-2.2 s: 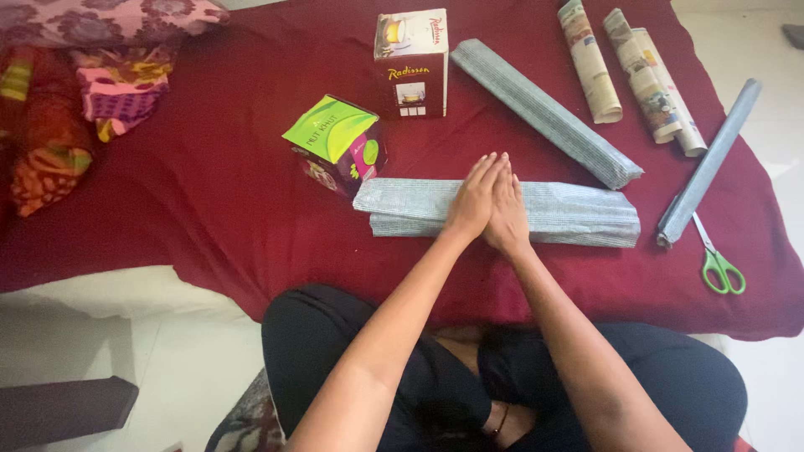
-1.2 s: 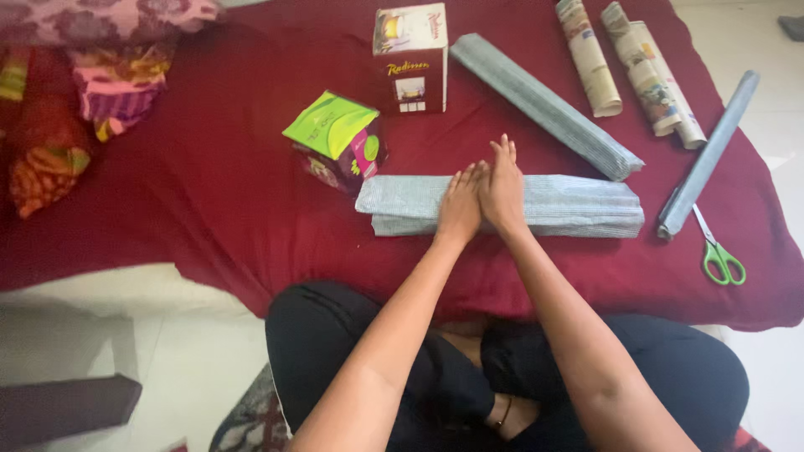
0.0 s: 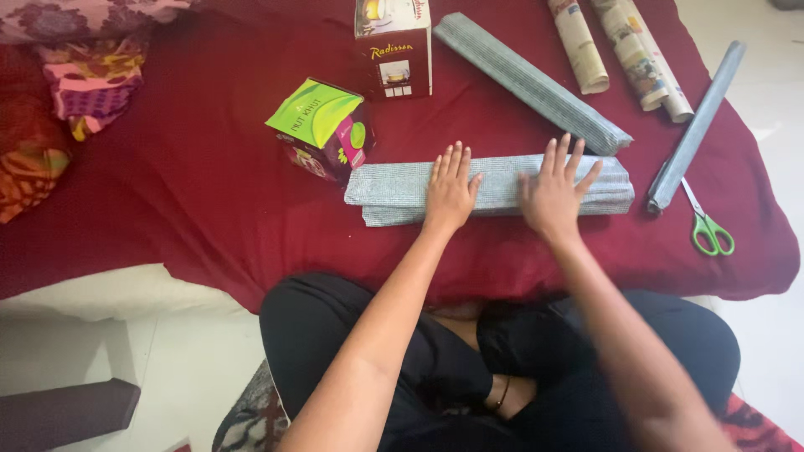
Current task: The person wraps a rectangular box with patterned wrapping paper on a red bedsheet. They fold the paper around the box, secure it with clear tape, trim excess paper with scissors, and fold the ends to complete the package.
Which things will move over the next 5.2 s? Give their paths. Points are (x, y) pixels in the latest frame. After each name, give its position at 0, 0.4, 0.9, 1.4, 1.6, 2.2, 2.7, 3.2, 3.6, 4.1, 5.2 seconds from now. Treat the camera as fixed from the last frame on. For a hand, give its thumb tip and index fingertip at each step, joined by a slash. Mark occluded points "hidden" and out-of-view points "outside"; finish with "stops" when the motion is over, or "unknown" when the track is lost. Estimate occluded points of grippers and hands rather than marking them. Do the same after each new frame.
right hand: (520, 174)/(556, 141) (581, 213)/(588, 178) (545, 211)/(550, 179) (541, 206)/(547, 173) (535, 190)/(538, 157) (490, 173)/(490, 146) (489, 173)/(489, 144) (489, 173)/(489, 146) (488, 174)/(489, 147) (491, 174)/(492, 146) (492, 182)/(493, 152)

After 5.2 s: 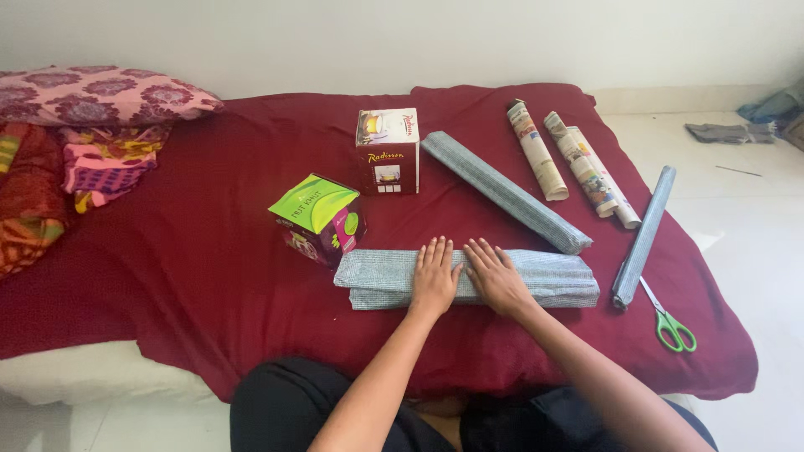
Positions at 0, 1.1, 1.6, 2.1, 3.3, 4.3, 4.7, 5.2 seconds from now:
roll of clear tape: hidden hidden (467, 226) (463, 232) (473, 230) (472, 234) (472, 238) (469, 245)
left hand: (461, 265)/(448, 241) (463, 265)/(448, 241) (462, 265)/(441, 238) (463, 251)/(447, 221) (458, 240)/(446, 235) (457, 248)/(448, 242) (460, 250)/(449, 242) (460, 262)/(449, 249)
right hand: (468, 271)/(468, 244) (508, 404)/(489, 402) (485, 224)/(490, 206) (477, 234)/(481, 217) (486, 236)/(487, 216) (487, 241)/(498, 214) (474, 239)/(491, 212) (485, 249)/(493, 219)

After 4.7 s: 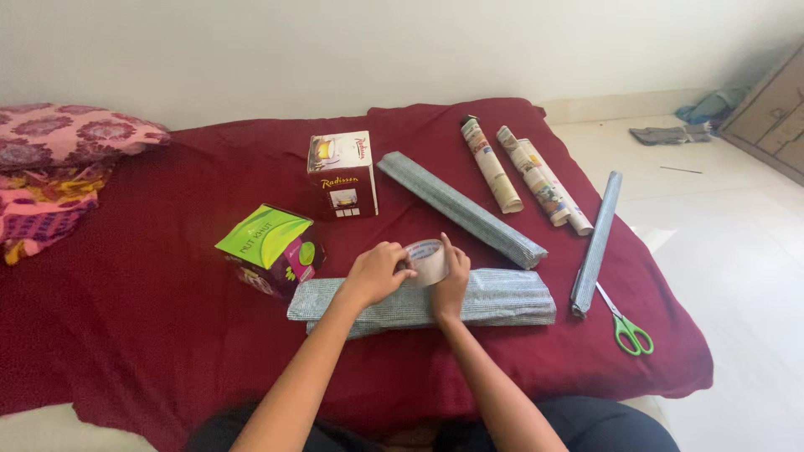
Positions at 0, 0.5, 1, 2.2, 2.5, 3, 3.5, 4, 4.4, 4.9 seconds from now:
roll of clear tape: (427, 262) (425, 268) (426, 262) (427, 264) (427, 265) (434, 257) (445, 249) (437, 248) (442, 249) (452, 265)
left hand: (414, 275)/(404, 268) (417, 287)/(405, 274) (410, 287)/(405, 274) (403, 290)/(401, 284) (405, 301)/(405, 289) (405, 277)/(398, 261) (410, 249)/(407, 238) (404, 255)/(398, 236) (408, 255)/(404, 242) (421, 267)/(422, 258)
right hand: (430, 262)/(445, 234) (442, 271)/(447, 241) (440, 263)/(447, 236) (440, 261)/(450, 237) (438, 263)/(449, 239) (441, 260)/(459, 237) (430, 264)/(461, 248) (410, 266)/(457, 243) (447, 255)/(471, 235) (465, 269)/(457, 249)

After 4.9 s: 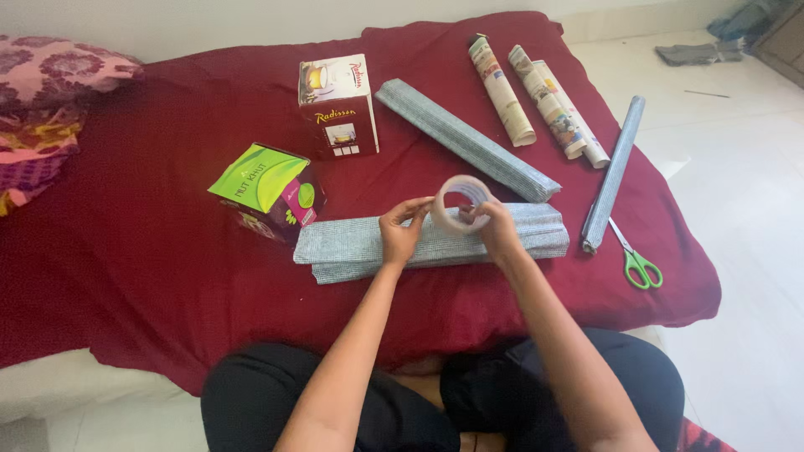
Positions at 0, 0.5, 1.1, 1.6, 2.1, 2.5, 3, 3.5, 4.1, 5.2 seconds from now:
roll of clear tape: (462, 205) (463, 212) (465, 245) (464, 249) (481, 233) (495, 217) (489, 225) (462, 263) (426, 305) (442, 310)
green-handled scissors: (634, 260) (634, 260) (634, 260) (634, 260) (634, 260) (634, 260) (634, 260) (634, 260) (635, 246) (584, 279)
left hand: (429, 207)/(430, 198) (433, 201)/(436, 194) (439, 230)/(454, 216) (429, 245)/(443, 237) (430, 257)/(446, 244) (430, 261)/(448, 247) (426, 248)/(446, 231) (441, 250)/(461, 230) (441, 251)/(438, 260) (452, 264)/(449, 267)
right hand: (476, 208)/(467, 188) (478, 198)/(468, 198) (480, 227)/(478, 227) (477, 232)/(480, 243) (495, 218)/(503, 231) (507, 211)/(508, 225) (502, 220)/(498, 222) (477, 263)/(478, 265) (638, 247)/(640, 238) (603, 303)/(605, 298)

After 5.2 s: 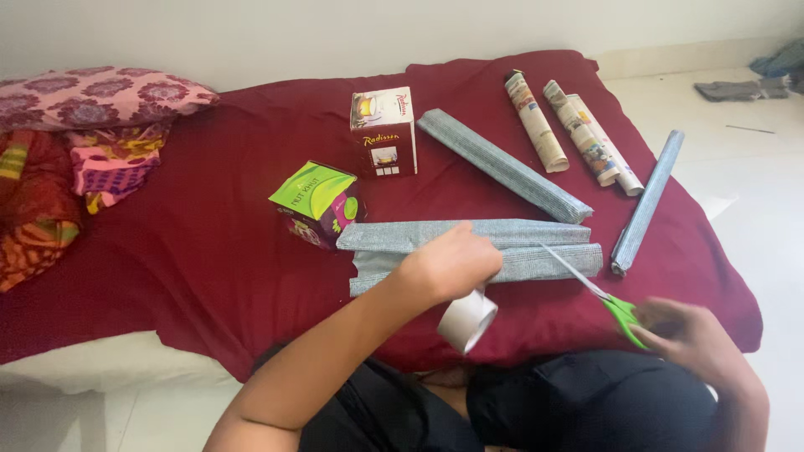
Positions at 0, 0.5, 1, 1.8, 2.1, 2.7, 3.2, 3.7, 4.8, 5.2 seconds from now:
roll of clear tape: (467, 321) (471, 300) (475, 304) stops
green-handled scissors: (609, 303) (569, 304) (534, 297) (538, 294) (543, 290) (539, 288) (618, 253) (658, 282) stops
left hand: (479, 278)/(476, 281) (480, 254)/(479, 258) (487, 262)/(488, 266) (489, 257)/(489, 264) (481, 255)/(492, 257) (489, 282)/(441, 221) (486, 282)/(452, 224) (487, 285)/(461, 223) (472, 300)/(478, 239) (478, 315)/(487, 247)
right hand: (629, 328)/(632, 325) (595, 334)/(599, 292) (556, 321)/(569, 295) (554, 316)/(574, 304) (559, 314)/(574, 301) (556, 313)/(569, 305) (637, 290)/(647, 283) (658, 298)/(678, 309) (485, 287)/(495, 265) (491, 299)/(488, 297)

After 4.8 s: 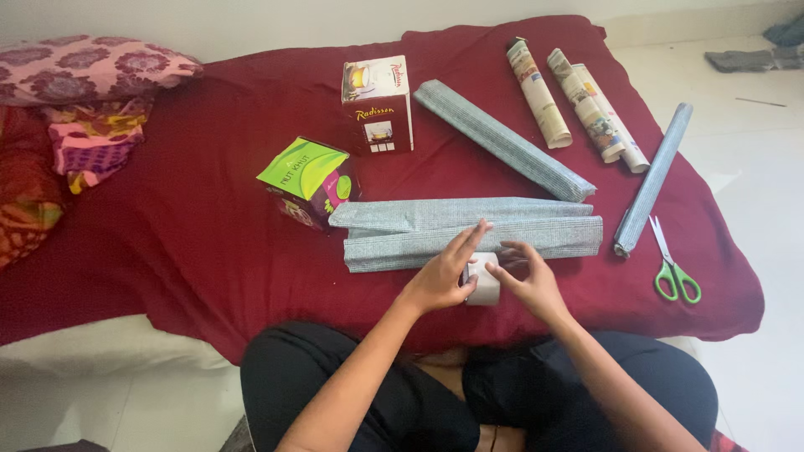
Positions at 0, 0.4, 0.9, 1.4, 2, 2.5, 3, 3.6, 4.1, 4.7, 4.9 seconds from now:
roll of clear tape: (482, 279) (483, 280) (484, 283) (488, 280) (710, 217) (682, 224) stops
left hand: (476, 279)/(484, 217) (482, 294)/(493, 224) (487, 296)/(466, 218) (483, 290)/(456, 215) (451, 240)/(436, 207) (473, 257)/(454, 225) (482, 263)/(465, 230) (476, 242)/(456, 204) (482, 245)/(464, 208) (480, 241)/(460, 198) (479, 240)/(461, 197)
right hand: (490, 266)/(501, 243) (496, 277)/(493, 276) (504, 281)/(497, 275) (507, 300)/(502, 277) (691, 242)/(699, 224) (577, 193)/(593, 182) (583, 185)/(589, 171) (490, 240)/(487, 186) (485, 227)/(490, 178) (501, 228)/(498, 182) (495, 210)/(490, 194)

